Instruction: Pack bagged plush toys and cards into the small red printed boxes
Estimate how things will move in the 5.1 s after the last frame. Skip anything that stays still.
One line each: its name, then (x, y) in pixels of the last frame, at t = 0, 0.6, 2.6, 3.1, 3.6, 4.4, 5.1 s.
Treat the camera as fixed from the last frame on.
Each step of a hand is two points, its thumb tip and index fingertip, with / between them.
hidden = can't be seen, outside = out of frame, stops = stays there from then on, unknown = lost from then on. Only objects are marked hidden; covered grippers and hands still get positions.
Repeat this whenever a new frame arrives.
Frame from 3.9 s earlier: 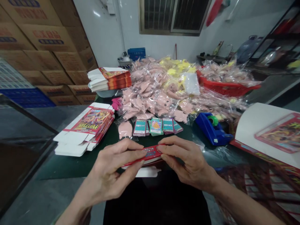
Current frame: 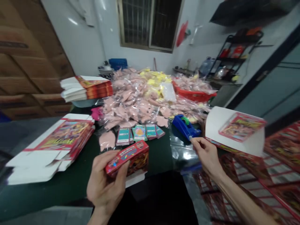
small red printed box: (130, 161) (127, 165) (120, 153) (134, 157) (132, 156) (97, 199) (101, 194)
bagged pink plush toy: hidden hidden (163, 83) (143, 140) (135, 154) (105, 191) (108, 188)
piece of clear tape: (191, 139) (130, 162) hidden hidden hidden hidden hidden
left hand: (125, 160)/(115, 154) (125, 166)/(116, 161) (123, 160)/(119, 156) (138, 171)/(134, 159) (137, 170)/(134, 156) (99, 199)/(98, 186) (102, 197)/(99, 185)
right hand: (189, 139)/(189, 143) (130, 162)/(132, 177) (166, 79)/(165, 82) (151, 135)/(146, 133) (141, 157)/(137, 149) (122, 144)/(124, 141) (119, 147)/(127, 146)

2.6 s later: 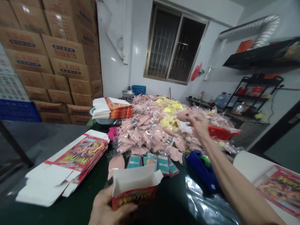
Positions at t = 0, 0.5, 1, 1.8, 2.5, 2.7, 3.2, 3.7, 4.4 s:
small red printed box: (135, 189) (151, 201) (150, 201) outside outside outside outside stops
bagged pink plush toy: (186, 116) (169, 185) (156, 200) outside outside outside outside outside outside
small bunch of printed cards: hidden hidden hidden (135, 164) (135, 165) (142, 156) (155, 162) (155, 162) (156, 165)
left hand: (138, 200)/(133, 193) outside/(150, 203) outside/(151, 200) outside outside outside outside/(99, 224) outside/(95, 223) outside
right hand: (189, 113)/(188, 115) (179, 181)/(173, 178) (164, 207)/(160, 195) (134, 173)/(136, 170) (131, 176)/(139, 177) (146, 157)/(141, 156) (154, 178)/(153, 170) (154, 175)/(155, 173) (153, 171)/(155, 177)

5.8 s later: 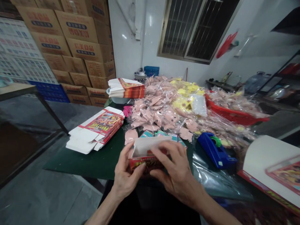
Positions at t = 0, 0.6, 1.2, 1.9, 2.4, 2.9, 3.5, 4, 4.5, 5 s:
small red printed box: (146, 159) (151, 152) (151, 155) (149, 155) (148, 154) (148, 154) (147, 154) (145, 154) (152, 154) (152, 156)
piece of clear tape: hidden hidden hidden hidden hidden hidden (216, 158) (215, 163) (204, 164) (155, 152)
left hand: (144, 163)/(133, 143) (138, 150)/(142, 150) (142, 145)/(141, 149) (143, 147)/(146, 145) (145, 155)/(146, 149) (148, 155)/(141, 140) (149, 155)/(140, 139) (147, 156)/(138, 140) (149, 154)/(142, 143) (149, 157)/(142, 145)
right hand: (156, 170)/(159, 152) (165, 151)/(165, 141) (168, 148)/(165, 144) (166, 149)/(162, 145) (163, 156)/(161, 148) (233, 150)/(231, 152) (221, 146)/(219, 147) (223, 155)/(220, 155) (204, 165)/(201, 165) (157, 154)/(171, 141)

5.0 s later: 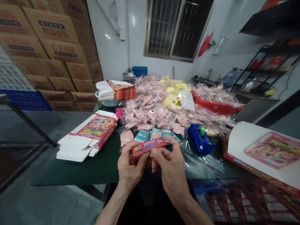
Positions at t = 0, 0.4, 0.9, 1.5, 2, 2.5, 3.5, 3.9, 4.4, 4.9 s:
small red printed box: (149, 152) (150, 150) (147, 153) outside (294, 147) (245, 149) stops
small red printed box: (92, 128) (92, 128) (92, 128) (92, 128) (92, 128) (92, 128) (107, 128) (146, 148) (140, 145) (144, 149)
left hand: (146, 154)/(138, 144) (146, 153)/(151, 145) (144, 149)/(148, 140) (210, 176)/(223, 165) (230, 170)/(244, 161) (199, 165)/(209, 155) (107, 138)/(86, 122) (140, 147)/(138, 143) (135, 150)/(127, 138) (135, 138)/(134, 132)
right hand: (154, 149)/(165, 136) (152, 147)/(163, 139) (158, 158)/(162, 145) outside outside (253, 131)/(264, 120) (102, 118)/(106, 122) (140, 130)/(137, 130) (150, 139)/(155, 125) (154, 140)/(154, 132)

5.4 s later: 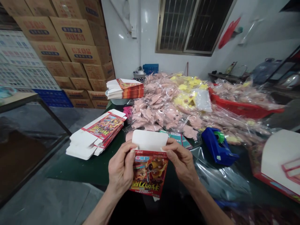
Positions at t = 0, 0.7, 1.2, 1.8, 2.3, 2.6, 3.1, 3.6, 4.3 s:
small red printed box: (149, 167) (149, 152) (151, 153) (153, 152) (150, 151) (149, 151) (148, 151) (149, 151) (148, 157)
piece of clear tape: hidden hidden hidden hidden hidden hidden (229, 161) (207, 159) (154, 154)
left hand: (131, 151)/(137, 147) (136, 139)/(137, 129) (144, 146)/(146, 138) (147, 156)/(152, 145) (144, 149)/(135, 137) (144, 149)/(135, 136) (145, 149)/(135, 136) (145, 147)/(134, 135) (145, 155)/(139, 144)
right hand: (167, 150)/(164, 151) (165, 144)/(159, 138) (166, 144)/(161, 140) (168, 149)/(162, 143) (233, 145)/(230, 147) (228, 146)/(228, 149) (236, 147)/(233, 147) unknown

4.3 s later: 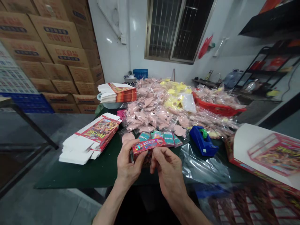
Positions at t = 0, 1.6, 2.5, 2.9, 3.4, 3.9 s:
small red printed box: (148, 151) (145, 145) hidden hidden (154, 153) (155, 153)
bagged pink plush toy: hidden hidden (169, 115) (167, 118) (176, 128) (164, 142)
left hand: (144, 151)/(138, 141) (141, 152)/(132, 133) unknown
right hand: (154, 148)/(152, 157) (158, 146)/(157, 148) (172, 113)/(172, 113) (168, 118)/(171, 118) (189, 119)/(193, 114) (179, 130)/(175, 125)

